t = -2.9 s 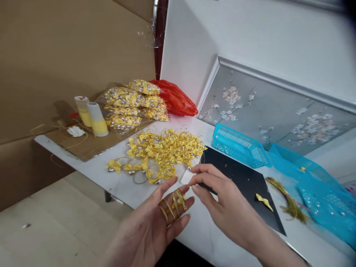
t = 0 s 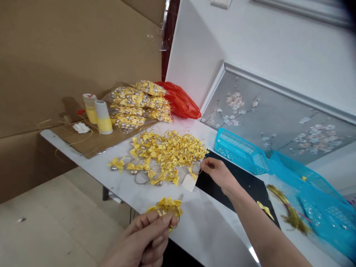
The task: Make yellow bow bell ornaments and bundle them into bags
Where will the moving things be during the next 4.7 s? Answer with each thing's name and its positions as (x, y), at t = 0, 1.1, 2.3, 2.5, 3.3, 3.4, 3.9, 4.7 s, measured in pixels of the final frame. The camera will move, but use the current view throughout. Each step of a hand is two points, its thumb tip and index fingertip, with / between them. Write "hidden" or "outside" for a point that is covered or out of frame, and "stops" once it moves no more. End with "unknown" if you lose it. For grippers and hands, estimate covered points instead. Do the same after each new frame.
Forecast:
bunch of yellow bow bell ornaments: (167, 209) (162, 203) (167, 203) (173, 204) (159, 204) (163, 206) (162, 207) (161, 209)
yellow bow bell ornament: (192, 171) (191, 204) (184, 200) (182, 199) (193, 214) (191, 215) (183, 223) hidden
left hand: (172, 214)/(171, 230) (163, 217)/(166, 215) (167, 208)/(166, 219) (162, 212)/(158, 225) (169, 213)/(164, 212) (171, 214)/(167, 214) unknown
right hand: (199, 162)/(202, 169) (194, 193)/(187, 186) (165, 219)/(165, 230) (176, 216)/(179, 237) (197, 219)/(184, 215) (206, 214)/(192, 222) (176, 208)/(168, 215) (179, 209)/(173, 217)

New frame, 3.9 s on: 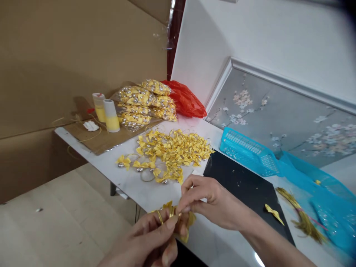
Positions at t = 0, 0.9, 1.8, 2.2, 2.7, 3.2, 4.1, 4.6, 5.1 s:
bunch of yellow bow bell ornaments: (167, 204) (166, 206) (154, 209) (158, 207) (155, 207) stops
yellow bow bell ornament: hidden hidden (181, 179) (170, 198) hidden hidden hidden hidden hidden
yellow bow bell ornament: hidden hidden hidden (163, 174) (163, 174) (163, 174) (174, 186) (167, 199) hidden
yellow bow bell ornament: (163, 178) (163, 178) (163, 178) (163, 178) (163, 178) (163, 178) (163, 178) (163, 178) (179, 175)
right hand: (181, 206)/(173, 212) (184, 207)/(178, 215) (184, 172)/(183, 176) (177, 210)/(176, 222) (189, 165)/(185, 168) (176, 208)/(162, 211) (185, 181)/(180, 188) (173, 194)/(166, 203) (182, 171)/(173, 174)

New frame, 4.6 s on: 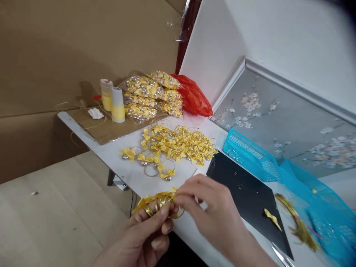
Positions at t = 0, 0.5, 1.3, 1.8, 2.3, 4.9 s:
bunch of yellow bow bell ornaments: (158, 203) (160, 204) (164, 205) (160, 203) (156, 196) (100, 201)
yellow bow bell ornament: (167, 174) (185, 171) hidden hidden hidden hidden
yellow bow bell ornament: hidden hidden hidden (187, 149) (176, 184) hidden
right hand: (180, 191)/(173, 199) (189, 168)/(179, 170) (186, 168)/(178, 164) (187, 146)/(184, 147) (179, 197)/(167, 202) (160, 172)/(161, 178)

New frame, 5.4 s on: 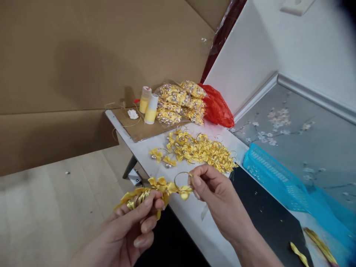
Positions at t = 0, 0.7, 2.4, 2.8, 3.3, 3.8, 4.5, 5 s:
bunch of yellow bow bell ornaments: (144, 196) (160, 201) hidden (132, 194) (139, 193) (146, 213) (127, 191) (144, 207)
yellow bow bell ornament: (170, 162) (170, 162) (168, 163) (171, 170) (167, 206) (161, 205) hidden hidden
yellow bow bell ornament: (156, 154) (156, 154) (156, 154) (156, 154) (156, 154) (156, 154) (155, 167) (159, 195)
left hand: (154, 203)/(156, 198) (167, 206)/(167, 209) unknown
right hand: (192, 176)/(193, 186) (186, 182)/(185, 183) (175, 162)/(171, 160) (178, 171)/(174, 176) (181, 202)/(172, 212) (166, 230)/(170, 230) (165, 165)/(158, 171) (164, 229)/(161, 225)

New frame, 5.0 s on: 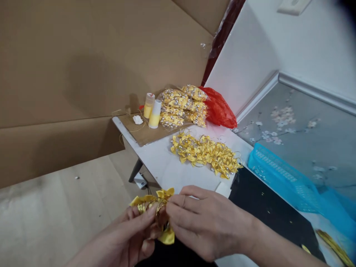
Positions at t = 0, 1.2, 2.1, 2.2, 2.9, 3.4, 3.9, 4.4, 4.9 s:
bunch of yellow bow bell ornaments: (152, 207) (155, 197) (159, 196) (158, 195) (151, 195) (149, 191) (140, 188) (144, 184) (145, 185)
yellow bow bell ornament: hidden hidden hidden hidden hidden (181, 151) (157, 172) hidden hidden
left hand: (158, 210)/(160, 211) (164, 200)/(165, 197) (150, 203)/(154, 197) (154, 203)/(158, 197) (160, 205)/(158, 200) (145, 197)/(146, 192) (148, 195)/(151, 190) (147, 194)/(150, 190) (143, 194)/(147, 187)
right hand: (173, 227)/(169, 224) (181, 197)/(179, 204) (206, 165)/(200, 165) (201, 166)/(198, 168) (162, 207)/(165, 213) (184, 149)/(180, 153) (156, 184)/(153, 191) (171, 184)/(160, 182) (191, 156)/(184, 157)

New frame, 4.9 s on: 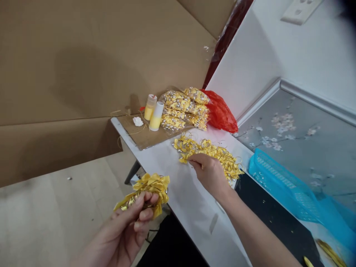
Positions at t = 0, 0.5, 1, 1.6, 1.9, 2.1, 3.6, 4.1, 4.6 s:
bunch of yellow bow bell ornaments: (146, 193) (149, 196) (151, 202) (157, 197) (157, 200) (157, 200) (155, 195) (159, 200) (153, 204)
yellow bow bell ornament: (185, 158) (180, 161) (175, 193) hidden hidden hidden hidden hidden hidden
yellow bow bell ornament: hidden hidden hidden (194, 156) (193, 156) (190, 166) hidden hidden hidden
yellow bow bell ornament: hidden hidden hidden hidden hidden hidden (194, 169) (180, 197) hidden
left hand: (144, 203)/(148, 195) (151, 203)/(156, 197) (160, 212)/(161, 208) (156, 206)/(158, 202) (157, 208)/(159, 204) (162, 210)/(165, 206) (155, 203)/(157, 201) (167, 211)/(171, 203) (164, 212)/(168, 206)
right hand: (194, 162)/(187, 163) (187, 159)/(186, 169) (171, 212)/(168, 217) (193, 175)/(188, 177) (199, 155)/(196, 157) (193, 166)/(192, 170) (204, 161)/(196, 160) (178, 228)/(172, 220) (178, 222)/(166, 227)

